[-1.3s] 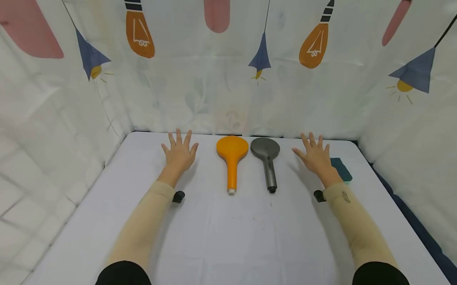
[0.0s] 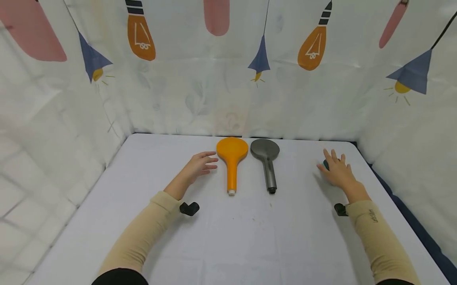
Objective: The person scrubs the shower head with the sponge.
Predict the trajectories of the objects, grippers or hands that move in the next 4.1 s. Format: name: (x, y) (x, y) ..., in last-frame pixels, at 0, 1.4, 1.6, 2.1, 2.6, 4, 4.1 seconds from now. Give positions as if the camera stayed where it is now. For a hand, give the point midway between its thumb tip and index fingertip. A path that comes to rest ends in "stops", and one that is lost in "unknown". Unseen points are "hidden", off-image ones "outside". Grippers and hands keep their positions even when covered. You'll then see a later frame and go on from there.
green sponge: (327, 165) (330, 166) (329, 166) (329, 167) (328, 165) (267, 144) (264, 143)
left hand: (206, 155) (218, 166) (217, 165) (218, 165) stops
right hand: (316, 157) (325, 167) (324, 167) (324, 167) (323, 165) (264, 146) (259, 146)

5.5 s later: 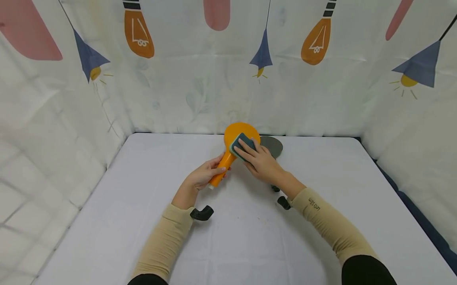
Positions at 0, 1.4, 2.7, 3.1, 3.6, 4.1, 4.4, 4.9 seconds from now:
orange shower head: (231, 151) (234, 155) (240, 154) (242, 152) (237, 159) (242, 151) (236, 147) (232, 141)
green sponge: (243, 147) (242, 143) (249, 131) (258, 130) (233, 138) (259, 129) (249, 135) (247, 131)
right hand: (232, 157) (233, 151) (238, 134) (248, 130) (221, 145) (250, 128) (237, 138) (237, 138)

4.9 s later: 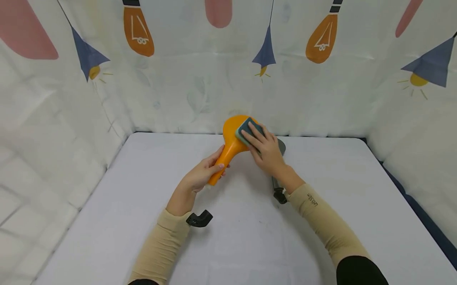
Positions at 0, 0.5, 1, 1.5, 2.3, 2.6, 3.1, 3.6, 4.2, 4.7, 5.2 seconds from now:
orange shower head: (233, 142) (237, 145) (232, 156) (242, 148) (238, 149) (239, 147) (233, 151) (236, 148) (236, 148) (228, 157) (238, 146)
green sponge: (249, 132) (258, 128) (240, 142) (263, 125) (249, 124) (259, 123) (236, 128) (245, 122) (252, 124) (229, 138) (261, 125)
right hand: (238, 139) (247, 128) (230, 151) (256, 126) (239, 127) (251, 122) (224, 133) (233, 125) (240, 127) (218, 146) (251, 125)

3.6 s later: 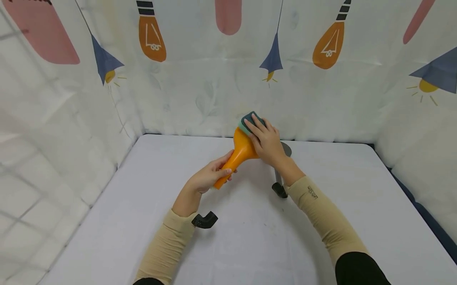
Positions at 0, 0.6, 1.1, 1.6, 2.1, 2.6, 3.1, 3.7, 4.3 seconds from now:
orange shower head: (243, 150) (243, 150) (235, 159) (244, 148) (236, 158) (245, 151) (243, 151) (240, 156) (245, 151)
green sponge: (251, 125) (259, 127) (236, 140) (267, 128) (243, 141) (262, 127) (254, 131) (242, 133) (263, 127)
right hand: (240, 128) (247, 130) (225, 148) (258, 128) (231, 148) (252, 129) (245, 138) (229, 138) (254, 126)

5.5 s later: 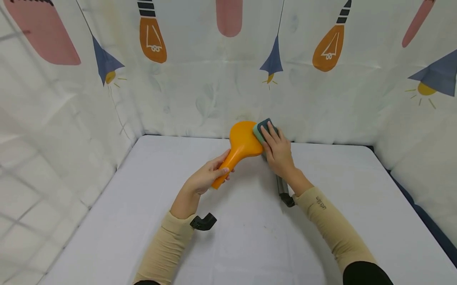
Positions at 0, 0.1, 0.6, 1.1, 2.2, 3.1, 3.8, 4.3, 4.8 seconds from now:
orange shower head: (241, 148) (239, 147) (236, 144) (234, 145) (241, 144) (252, 149) (251, 160) (244, 166) (253, 158)
green sponge: (265, 132) (258, 135) (265, 130) (252, 136) (270, 131) (277, 128) (252, 130) (240, 140) (255, 125)
left hand: (223, 160) (224, 159) (221, 156) (222, 155) (227, 157) (229, 164) (234, 169) stops
right hand: (255, 135) (248, 141) (253, 138) (242, 148) (261, 137) (274, 123) (238, 139) (228, 153) (241, 131)

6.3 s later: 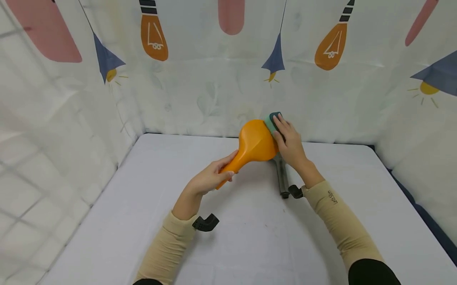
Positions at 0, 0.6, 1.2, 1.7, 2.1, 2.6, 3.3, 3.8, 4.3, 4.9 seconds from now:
orange shower head: (251, 149) (255, 136) (249, 143) (250, 134) (244, 142) (243, 141) (239, 139) (238, 138) (242, 142) (233, 140)
green sponge: (275, 125) (243, 145) (280, 132) (250, 149) (274, 134) (264, 142) (257, 145) (251, 147) (275, 137) (275, 137)
left hand: (229, 162) (229, 162) (228, 158) (228, 158) (227, 156) (226, 156) (225, 156) (225, 155) (225, 156) (221, 155)
right hand: (267, 125) (232, 158) (270, 136) (241, 162) (263, 143) (254, 154) (248, 157) (242, 160) (263, 146) (266, 145)

